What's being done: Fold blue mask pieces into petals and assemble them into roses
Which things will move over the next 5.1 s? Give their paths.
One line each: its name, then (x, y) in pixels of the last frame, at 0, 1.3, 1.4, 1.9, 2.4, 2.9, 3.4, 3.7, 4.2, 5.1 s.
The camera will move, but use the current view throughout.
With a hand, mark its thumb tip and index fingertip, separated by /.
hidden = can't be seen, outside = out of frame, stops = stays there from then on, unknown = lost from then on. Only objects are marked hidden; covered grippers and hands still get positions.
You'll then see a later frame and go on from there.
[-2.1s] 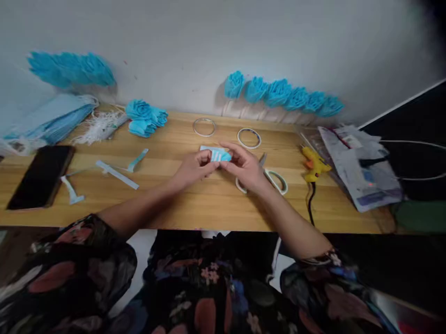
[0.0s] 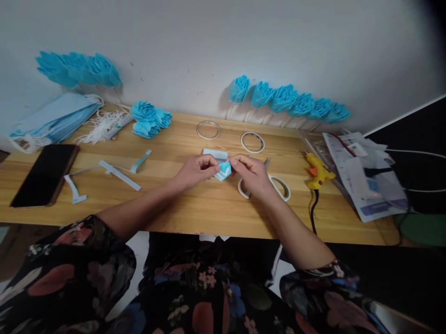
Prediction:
small folded blue petal: (224, 171) (221, 162) (221, 160) (179, 133) (183, 140) (174, 133) (188, 138) (187, 139) (186, 139) (188, 130)
thin tape ring: (208, 129) (208, 129) (208, 129) (208, 129) (217, 131) (288, 138) stops
yellow glue gun: (318, 172) (318, 172) (318, 172) (318, 172) (318, 172) (318, 172) (325, 173) (321, 172) (326, 183) (328, 182)
left hand: (223, 170)/(215, 172) (220, 165)/(218, 161) (218, 162)/(217, 158) (180, 135)/(183, 130) (186, 142)/(186, 137) (177, 132)/(178, 130) (192, 142)/(192, 128) (181, 145)/(183, 137) (182, 144)/(185, 137) (187, 134)/(190, 126)
right hand: (230, 160)/(227, 169) (225, 166)/(221, 154) (229, 161)/(225, 151) (235, 146)/(228, 141) (222, 135)/(219, 137) (292, 142)/(289, 139) (326, 182)/(318, 169) (313, 187)/(305, 173) (314, 195)/(310, 182) (241, 161)/(233, 153)

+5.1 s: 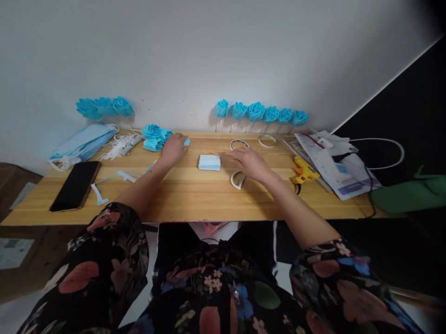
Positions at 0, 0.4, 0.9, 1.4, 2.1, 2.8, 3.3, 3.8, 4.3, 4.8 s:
stack of cut mask pieces: (209, 162) (209, 163) (216, 186) stops
white and blue mask piece: hidden hidden hidden hidden hidden (215, 183) (219, 165) (209, 151) stops
white-handled scissors: (243, 175) (243, 175) (255, 171) (259, 172) (264, 171) stops
short blue mask scrap: (151, 169) (151, 169) (151, 169) (151, 169) (153, 163) (140, 176) stops
left hand: (186, 145)/(188, 140) (203, 158)/(206, 156) (206, 182)/(212, 178) (208, 175)/(211, 176) (160, 174)/(164, 173) (203, 163)/(207, 162) (216, 157)/(220, 158) (213, 153)/(209, 159) stops
right hand: (231, 159)/(224, 155) (214, 158)/(212, 156) (221, 178)/(215, 174) (243, 178)/(235, 171) (221, 173)/(216, 173) (220, 182)/(223, 180) (225, 165)/(225, 166) (227, 145)/(223, 138) (221, 159)/(218, 157) (220, 158)/(220, 159)

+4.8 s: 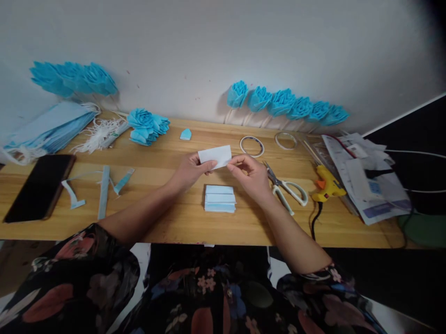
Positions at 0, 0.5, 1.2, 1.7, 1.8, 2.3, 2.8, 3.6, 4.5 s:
white and blue mask piece: (215, 158) (214, 158) (216, 160) (220, 160) (221, 159) (222, 157) (222, 157) (225, 158) (217, 156)
left hand: (219, 163)/(215, 163) (220, 166)/(217, 163) (219, 168)/(220, 155) (219, 167)/(222, 153) (220, 165)/(220, 149) (221, 165)/(213, 175) (223, 162)/(216, 173) (222, 162)/(217, 172) (216, 158)/(213, 165)
right hand: (228, 166)/(228, 166) (229, 163)/(230, 162) (229, 164)/(229, 155) (224, 169)/(222, 152) (223, 171)/(221, 155) (223, 170)/(222, 157) (222, 171)/(220, 162) (222, 169)/(221, 160) (228, 171)/(218, 156)

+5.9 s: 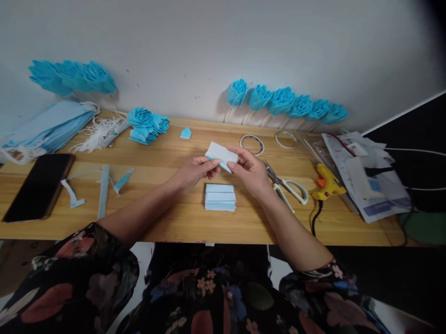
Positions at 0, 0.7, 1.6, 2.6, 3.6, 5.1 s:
right hand: (227, 163)/(226, 149) (227, 164)/(226, 150) (225, 165)/(223, 151) (223, 171)/(222, 147) (232, 167)/(232, 140) (229, 162)/(230, 164)

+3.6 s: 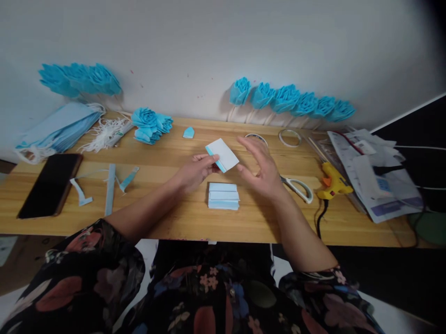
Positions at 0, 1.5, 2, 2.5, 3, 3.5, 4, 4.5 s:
white and blue mask piece: (222, 155) (222, 154) (224, 155) (230, 157) (232, 169) (230, 171) stops
left hand: (222, 155)/(222, 160) (228, 163)/(228, 172) (223, 161)/(222, 168) (226, 160)/(223, 169) (229, 172)/(221, 179) (229, 168)/(221, 179) (231, 171)/(223, 181) (228, 164)/(222, 176)
right hand: (235, 166)/(235, 139) (231, 161)/(233, 162) (228, 165)/(226, 147) (230, 165)/(229, 157) (229, 166)/(230, 160) (234, 164)/(234, 160) (231, 164)/(232, 164) (236, 166)/(228, 167)

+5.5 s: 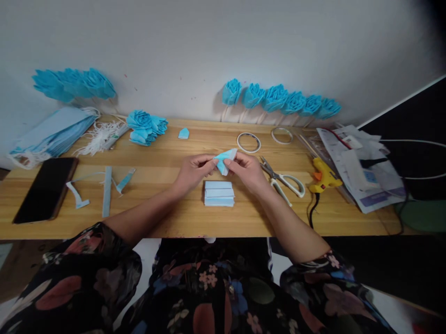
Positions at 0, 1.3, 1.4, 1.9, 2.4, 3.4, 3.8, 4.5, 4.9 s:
left hand: (218, 161)/(219, 165) (222, 166)/(215, 175) (222, 165)/(214, 174) (222, 165)/(216, 173) (220, 162)/(213, 171) stops
right hand: (223, 160)/(227, 167) (232, 154)/(234, 169) (226, 158)/(231, 169) (225, 161)/(230, 169) (281, 126)/(276, 136) (226, 168)/(219, 167) (226, 167)/(224, 167) (227, 166)/(227, 159) (226, 167)/(223, 153)

